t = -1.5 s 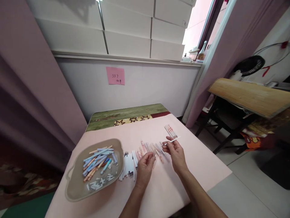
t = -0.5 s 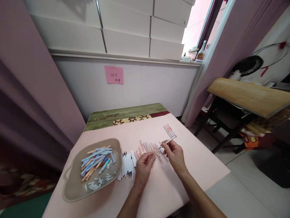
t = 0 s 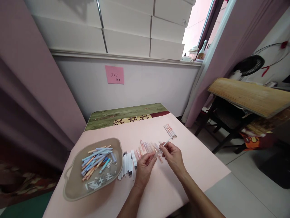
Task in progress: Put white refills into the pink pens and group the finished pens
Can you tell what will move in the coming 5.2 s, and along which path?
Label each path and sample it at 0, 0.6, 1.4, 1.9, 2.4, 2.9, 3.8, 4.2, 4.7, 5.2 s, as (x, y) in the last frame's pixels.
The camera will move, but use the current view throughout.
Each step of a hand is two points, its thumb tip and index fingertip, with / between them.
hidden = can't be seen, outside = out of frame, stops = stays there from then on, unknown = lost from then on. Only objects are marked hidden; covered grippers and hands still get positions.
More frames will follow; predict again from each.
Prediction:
white pen refill: (164, 145) (158, 152) (158, 148) (159, 151) (152, 155) hidden hidden hidden hidden hidden
pale pink pen front section: (156, 153) (155, 154) (165, 151) (166, 153) (160, 157) (156, 157) stops
pink pen barrel: (138, 154) (138, 154) (146, 151) stops
left hand: (156, 158)/(156, 155) (156, 157)/(155, 157) (148, 153)/(149, 152) (148, 154)/(149, 153) (147, 153)/(146, 154) stops
right hand: (161, 146)/(161, 149) (155, 154)/(154, 154) (163, 151)/(161, 151) (165, 154)/(163, 153) (158, 157)/(159, 157) (154, 159)/(155, 155) (157, 157)/(157, 163) (155, 158)/(155, 159) (157, 157)/(158, 165) (157, 161)/(156, 159)

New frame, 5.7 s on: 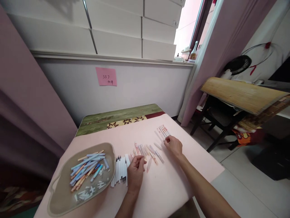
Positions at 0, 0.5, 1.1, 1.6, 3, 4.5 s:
pink pen barrel: (158, 134) (159, 131) stops
left hand: (145, 159)/(144, 159) (147, 161)/(148, 162) (148, 160)/(147, 162) (149, 160)/(149, 162) (149, 160)/(149, 162) (129, 179)/(127, 184)
right hand: (166, 142)/(166, 142) (166, 138)/(167, 138) (165, 136)/(166, 136) (167, 134)/(166, 135) (172, 133)/(171, 133) (170, 153)/(169, 157)

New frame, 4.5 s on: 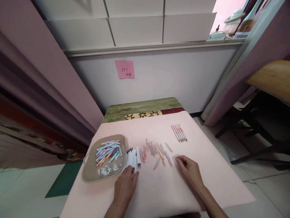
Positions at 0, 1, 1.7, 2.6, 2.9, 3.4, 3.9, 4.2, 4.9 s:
white pen refill: (135, 160) (166, 166) (194, 152) (177, 149) (165, 151) (161, 155) (151, 148) (155, 149) (160, 154)
pale translucent pen barrel: (168, 159) (168, 159) hidden (150, 159) (151, 160) (154, 162) (147, 158) (148, 157) (151, 159)
translucent pen front section: (169, 147) (169, 147) (169, 147) (169, 147) (169, 147) (168, 147) (167, 146) (173, 143) (176, 148)
left hand: (136, 172)/(134, 175) (156, 175)/(156, 179) (172, 160)/(172, 164) (153, 162)/(152, 160) (153, 163)/(151, 160) (156, 165)/(154, 163) (148, 160)/(146, 157) (148, 159)/(148, 156) (151, 161)/(151, 158)
right hand: (178, 160)/(177, 162) (169, 169)/(163, 165) (195, 152)/(192, 154) (177, 148)/(170, 148) (168, 146)/(162, 149) (161, 154)/(160, 149) (170, 149)/(171, 150) (178, 145)/(177, 143) (179, 148)/(178, 147)

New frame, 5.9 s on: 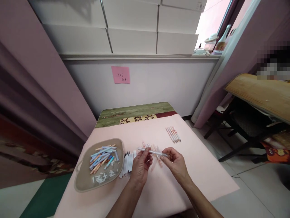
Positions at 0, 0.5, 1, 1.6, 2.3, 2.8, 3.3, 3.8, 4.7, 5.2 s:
pale translucent pen barrel: (146, 151) (147, 151) (147, 150) (147, 150) (148, 150) (150, 152) (166, 132) stops
translucent pen front section: (162, 154) (163, 155) (160, 156) (159, 157) (160, 158) (160, 162) (170, 139) stops
white pen refill: hidden hidden hidden hidden hidden (136, 159) (136, 159) (136, 159) (164, 159) (175, 153)
left hand: (150, 149)/(149, 150) (153, 150)/(152, 151) (152, 149)/(152, 151) (153, 150)/(152, 152) (155, 149)/(154, 152) (155, 151)/(152, 154) (153, 175)/(153, 178) (139, 174)/(140, 173) (137, 166)/(136, 168) (155, 164)/(155, 165)
right hand: (161, 156)/(163, 155) (163, 157)/(164, 157) (164, 157)/(163, 160) (163, 159)/(162, 161) (162, 160)/(164, 160) (163, 164)/(163, 165) (173, 141)/(173, 142) (164, 152)/(165, 155) (164, 159)/(164, 163) (175, 152)/(174, 157)

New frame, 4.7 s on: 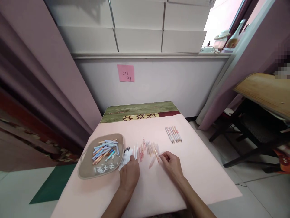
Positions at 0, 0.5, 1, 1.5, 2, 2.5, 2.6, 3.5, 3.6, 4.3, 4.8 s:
white pen refill: (162, 156) (174, 152) (171, 155) (170, 154) (157, 149) (152, 153) (150, 153) (142, 150) (143, 150) (144, 152) (144, 153)
pale pink pen barrel: (152, 162) (153, 159) (151, 158) (145, 149) (144, 154) (142, 154) (142, 154) (137, 151) (139, 152) stops
left hand: (135, 161)/(135, 162) (153, 160)/(153, 162) (155, 157)/(153, 160) (146, 154)/(145, 151) (142, 158)/(142, 154) (140, 157)/(141, 153) (139, 157)/(140, 152) (135, 151)/(137, 151) (136, 151)/(137, 151) stops
right hand: (161, 156)/(162, 161) (173, 151)/(172, 156) (172, 153)/(171, 152) (170, 155)/(172, 148) (163, 147)/(158, 146) (157, 150)/(155, 150) (156, 150)/(154, 150) (163, 147)/(162, 146) (161, 150)/(162, 152) (159, 157)/(159, 160) (158, 154)/(158, 152)

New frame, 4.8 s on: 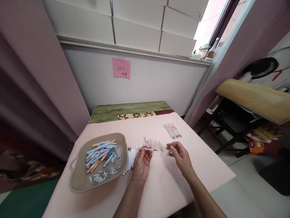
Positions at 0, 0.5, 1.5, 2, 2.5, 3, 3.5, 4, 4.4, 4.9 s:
peach pink pen front section: (169, 151) (161, 151) (165, 154) (164, 155) (161, 157) (162, 157) (161, 156) (159, 156) (161, 158) (164, 152)
left hand: (145, 148)/(146, 148) (146, 148)/(146, 148) (151, 150)/(151, 150) (151, 150)/(150, 150) (150, 150)/(151, 150) (149, 150)/(150, 150) (149, 150)/(150, 150) (149, 150)/(150, 150) (149, 150)/(150, 150) (155, 154)/(155, 152)
right hand: (170, 147)/(168, 146) (163, 153)/(161, 152) (162, 155)/(163, 157) (160, 157)/(162, 151) (162, 154)/(163, 162) (159, 160)/(161, 156) (160, 157)/(161, 159) (160, 157)/(161, 161) (159, 159)/(161, 160) (163, 153)/(164, 153)

